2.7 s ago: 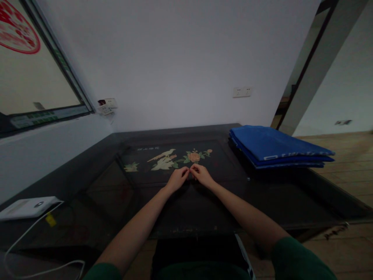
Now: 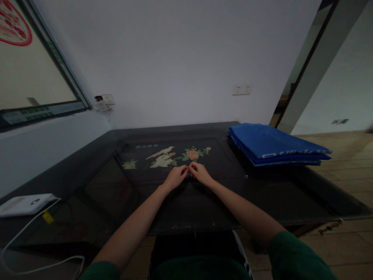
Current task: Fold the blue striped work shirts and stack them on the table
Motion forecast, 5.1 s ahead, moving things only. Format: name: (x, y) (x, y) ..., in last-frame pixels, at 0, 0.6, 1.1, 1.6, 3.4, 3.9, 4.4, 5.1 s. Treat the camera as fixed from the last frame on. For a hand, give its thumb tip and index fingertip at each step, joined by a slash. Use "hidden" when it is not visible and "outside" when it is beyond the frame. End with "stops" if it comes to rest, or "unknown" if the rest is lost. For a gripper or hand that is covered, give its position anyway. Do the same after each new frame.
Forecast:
light blue striped work shirt: (270, 140) (270, 140) (270, 140) (270, 140) (267, 140) (267, 140) (259, 137) (197, 131)
left hand: (188, 170)/(189, 175) (188, 170)/(189, 174) (188, 171)/(188, 175) (188, 171)/(189, 174) (190, 173)/(193, 174) (190, 173)/(194, 174) (190, 174)/(194, 175) (182, 163)/(189, 161)
right hand: (188, 168)/(190, 172) (188, 168)/(190, 172) (188, 169)/(190, 172) (188, 169)/(190, 172) (276, 148)/(283, 149) (282, 145)/(283, 145) (270, 126)/(273, 127) (226, 56)/(231, 54)

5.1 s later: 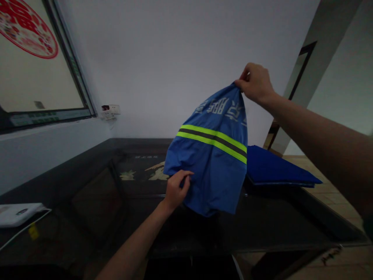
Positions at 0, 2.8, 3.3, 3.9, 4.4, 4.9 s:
light blue striped work shirt: (211, 152) (108, 161) (108, 169) (104, 165) stops
dark blue striped work shirt: (277, 167) hidden (261, 159) (252, 133) (205, 167) (179, 192)
left hand: (188, 178)/(194, 177) (113, 145)/(113, 142) (138, 168)/(136, 160) (196, 165)/(191, 152) (165, 158)/(163, 155) (145, 161)/(142, 166)

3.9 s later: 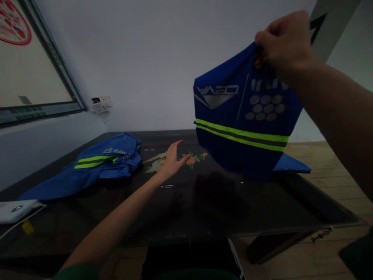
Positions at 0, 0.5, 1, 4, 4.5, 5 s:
dark blue striped work shirt: (245, 117) (193, 156) (168, 183) (103, 162) (102, 157) (102, 157)
left hand: (189, 155)/(184, 142) (154, 149)/(153, 146) (135, 153)/(133, 158) (127, 155)/(119, 151) (124, 155)/(119, 151) (133, 146)/(132, 141)
right hand: (260, 35)/(255, 51) (241, 94)/(249, 95) (217, 136)/(224, 142) (257, 148)/(260, 149) unknown

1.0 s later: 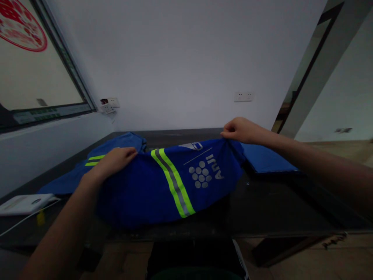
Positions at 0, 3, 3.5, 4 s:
dark blue striped work shirt: (172, 183) (111, 161) (111, 157) (111, 157)
left hand: (141, 153)/(139, 158) (134, 155)/(126, 151) (131, 155)/(127, 151) (139, 146)/(139, 141)
right hand: (222, 136)/(229, 142) (265, 148)/(268, 149) unknown

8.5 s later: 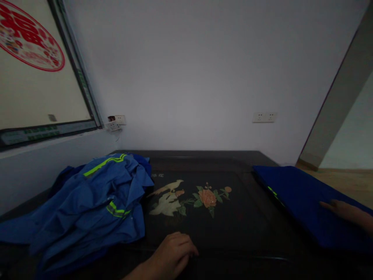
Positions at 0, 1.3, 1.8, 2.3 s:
dark blue striped work shirt: (312, 202) (274, 195) (258, 209) (248, 217)
left hand: (183, 253)/(196, 257) (185, 249)/(196, 253) (184, 246)/(190, 251) (194, 268)/(203, 261)

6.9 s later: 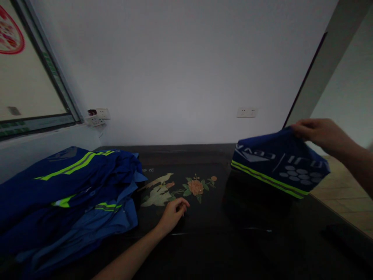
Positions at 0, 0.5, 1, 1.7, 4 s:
dark blue striped work shirt: (277, 163) (221, 211) (214, 206) (206, 161) (63, 189)
left hand: (185, 206)/(188, 207) (185, 205)/(188, 204) (189, 201)/(190, 201) (168, 146)/(157, 144) (110, 172)/(103, 162)
right hand: (287, 132)/(288, 138) (242, 131)/(250, 138) (198, 200)/(192, 194) (252, 117)/(251, 120) (218, 201)/(215, 203)

